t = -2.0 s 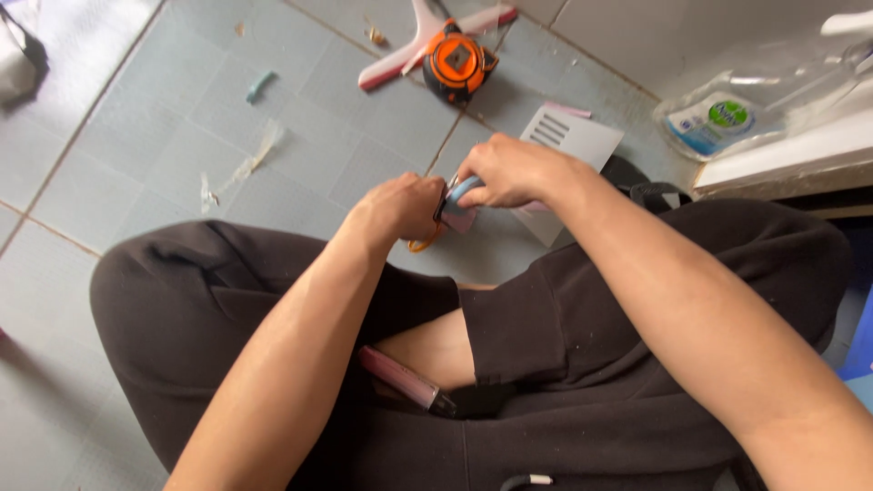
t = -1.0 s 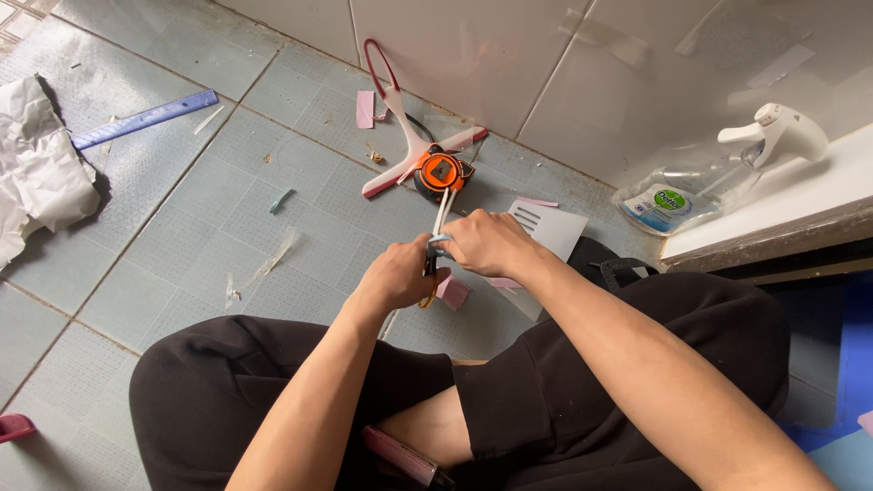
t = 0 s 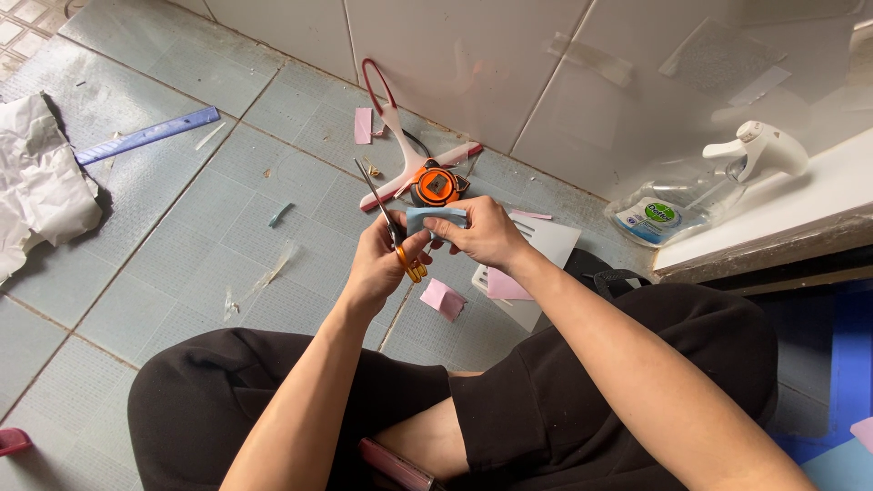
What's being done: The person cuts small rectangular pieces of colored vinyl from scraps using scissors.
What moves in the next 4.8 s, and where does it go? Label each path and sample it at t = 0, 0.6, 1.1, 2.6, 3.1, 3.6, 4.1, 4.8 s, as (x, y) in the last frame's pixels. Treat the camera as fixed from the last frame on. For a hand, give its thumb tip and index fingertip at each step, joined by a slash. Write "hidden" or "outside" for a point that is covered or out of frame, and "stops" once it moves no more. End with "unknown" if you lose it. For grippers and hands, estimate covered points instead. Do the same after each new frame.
orange-handled scissors: (394, 235) (374, 222) (369, 223) (383, 220) (386, 222) (381, 222) (380, 218) (408, 242)
light blue vinyl piece: (434, 218) (415, 213) (414, 211) (426, 218) (427, 219) (427, 219) (428, 217) (452, 188)
left hand: (426, 232)/(417, 231) (407, 222)/(394, 218) (401, 218)/(390, 214) (418, 231)/(403, 217) (418, 234)/(406, 219) (413, 228)/(400, 216) (414, 226)/(399, 215) (429, 267)/(422, 243)
right hand: (427, 225)/(428, 226) (447, 206)/(431, 191) (444, 220)/(433, 194) (440, 228)/(433, 209) (439, 228)/(435, 211) (440, 227)/(436, 210) (440, 222)/(435, 212) (463, 196)/(459, 186)

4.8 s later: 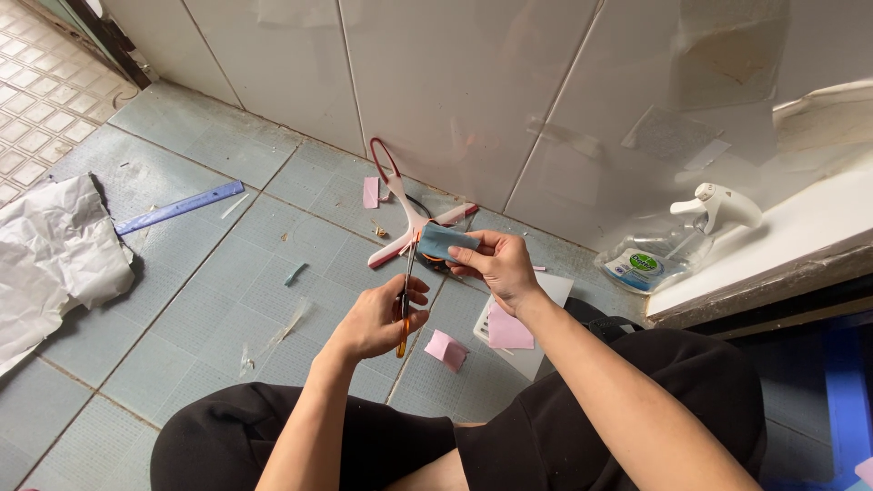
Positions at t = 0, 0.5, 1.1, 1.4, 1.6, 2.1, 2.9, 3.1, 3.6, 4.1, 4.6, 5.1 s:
orange-handled scissors: (406, 293) (408, 296) (409, 295) (409, 294) (409, 294) (410, 293) (408, 294) (409, 293) (410, 291) (400, 295) (396, 311) (399, 321)
light blue vinyl piece: (445, 243) (443, 248) (442, 248) (442, 248) (443, 246) (443, 250) (438, 255) (437, 255) (440, 253) (439, 255) (440, 259) (438, 263)
left hand: (426, 316)/(420, 294) (423, 319)/(423, 295) (424, 319)/(424, 295) (422, 317)/(424, 293) (422, 318)/(424, 293) (425, 317)/(424, 289) (425, 316)/(421, 288) (428, 314)/(423, 287) (430, 310)/(427, 288) (418, 321)/(400, 297) (404, 349)/(392, 323) (402, 358)/(398, 315)
right hand: (455, 249)/(452, 240) (453, 254)/(450, 243) (452, 255)/(449, 244) (452, 255)/(450, 244) (452, 255)/(450, 243) (449, 259)/(448, 247) (446, 265)/(444, 253) (445, 267)/(442, 256) (447, 263)/(445, 254) (447, 260)/(442, 254) (445, 276)/(443, 255) (449, 256)/(441, 257)

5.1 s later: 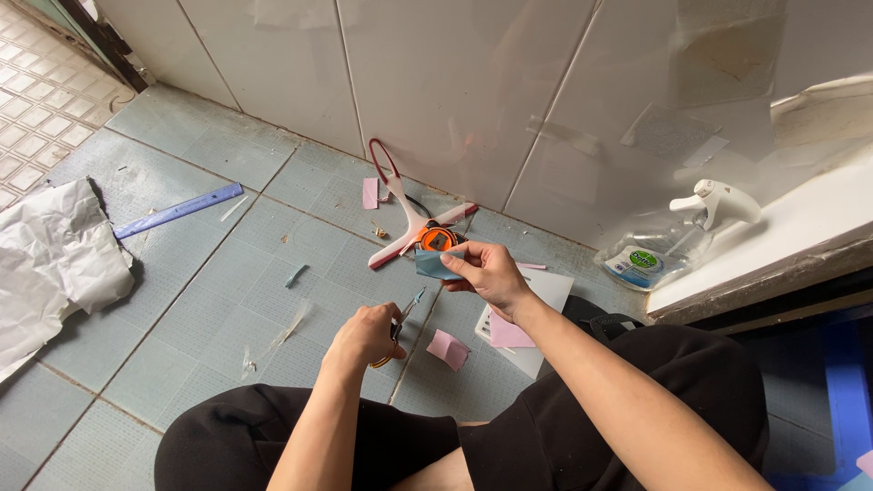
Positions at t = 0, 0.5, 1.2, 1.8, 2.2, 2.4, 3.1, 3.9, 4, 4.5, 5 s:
orange-handled scissors: (398, 323) (401, 322) (405, 324) (405, 324) (403, 324) (404, 325) (407, 325) (414, 327) (415, 329) stops
light blue vinyl piece: (436, 265) (433, 276) (442, 326) (451, 327) (452, 329) (452, 330) (451, 331) (454, 334) (452, 332) (454, 334) (463, 346)
small creased pink vinyl piece: (447, 349) (447, 349) (447, 349) (447, 349) (447, 349) (447, 349) (447, 349) (447, 349) (447, 349) (447, 349) (461, 363)
left hand: (402, 359)/(397, 317) (406, 355)/(401, 319) (408, 356)/(404, 321) (408, 356)/(403, 319) (409, 355)/(401, 322) (408, 355)/(402, 321) (410, 357)/(405, 322) (415, 357)/(412, 320) (418, 360)/(413, 322) stops
right hand: (447, 257)/(439, 258) (439, 264)/(435, 269) (437, 337)/(435, 320) (445, 343)/(445, 324) (445, 344)/(445, 326) (445, 345)/(444, 326) (445, 345)/(442, 324) (444, 340)/(441, 318) (444, 341)/(440, 319) (444, 343)/(440, 319) (461, 347)/(444, 328)

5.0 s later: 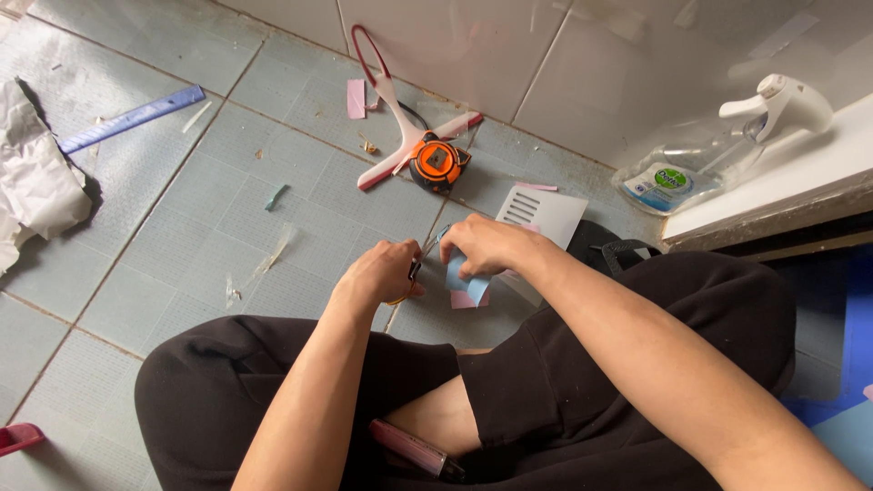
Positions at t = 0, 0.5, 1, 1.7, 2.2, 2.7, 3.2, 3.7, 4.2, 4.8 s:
right hand: (465, 279)/(446, 259) (464, 282)/(446, 263) (459, 287)/(446, 263) (453, 287)/(447, 265) stops

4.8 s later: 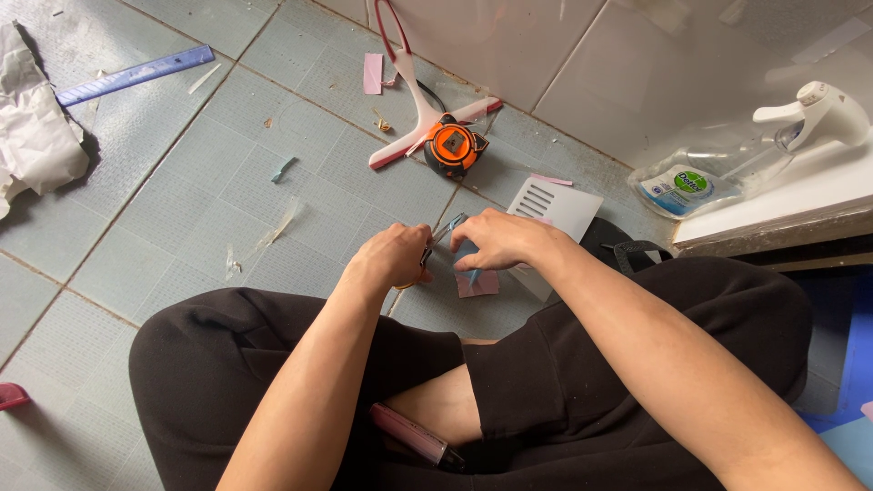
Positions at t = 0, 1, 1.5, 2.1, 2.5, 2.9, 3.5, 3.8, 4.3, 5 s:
orange-handled scissors: (428, 250) (429, 248) (429, 249) (428, 251) (428, 251) (427, 252) (432, 220) (433, 209) (426, 195) (419, 195)
light blue vinyl piece: (468, 254) (467, 253) (467, 255) (480, 281) (481, 279) (473, 265) (463, 206) (460, 196) (456, 207) (455, 214)
left hand: (429, 283)/(424, 246) (429, 283)/(425, 244) (429, 283)/(424, 245) (429, 284)/(424, 246) (429, 284)/(424, 245) (428, 283)/(420, 250) (442, 246)/(431, 219) (452, 233)/(435, 212) (455, 213)/(433, 186) (439, 214)/(426, 190)
right hand: (460, 271)/(456, 250) (460, 272)/(455, 251) (461, 274)/(456, 251) (480, 273)/(470, 267) (461, 264)/(461, 257) (476, 261)/(449, 245) (462, 207)/(451, 191) (460, 206)/(451, 183) (456, 218)/(444, 199) (457, 223)/(444, 206)

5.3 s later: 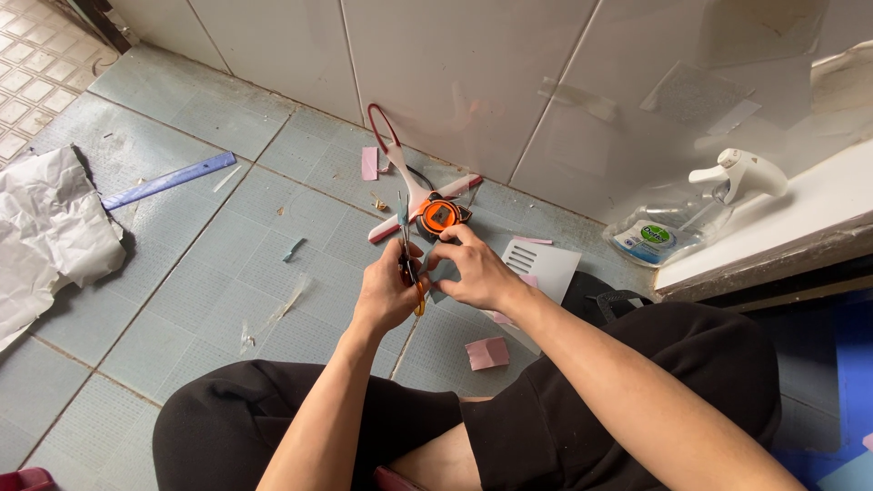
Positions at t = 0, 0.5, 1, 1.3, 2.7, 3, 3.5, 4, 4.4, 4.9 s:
orange-handled scissors: (408, 259) (405, 257) (403, 256) (402, 256) (400, 260) (406, 267) (418, 268) (421, 271) (423, 275) (431, 291)
light blue vinyl piece: (439, 276) (438, 274) (437, 270) (441, 271) (512, 205) (491, 227) (479, 232) (475, 236) (464, 261) (465, 281)
left hand: (426, 277)/(415, 256) (424, 273)/(412, 256) (423, 273)/(411, 255) (423, 273)/(411, 254) (418, 280)/(410, 260) (420, 283)/(412, 264) (431, 286)/(423, 268) (435, 290)/(426, 270) (436, 296)/(428, 275) (442, 313)/(433, 288)
right hand: (439, 285)/(432, 264) (436, 292)/(431, 267) (430, 293)/(430, 262) (435, 287)/(438, 265) (493, 209)/(507, 173) (476, 225)/(481, 203) (475, 231)/(473, 206) (468, 237)/(467, 210) (453, 253)/(447, 231) (442, 264)/(438, 247)

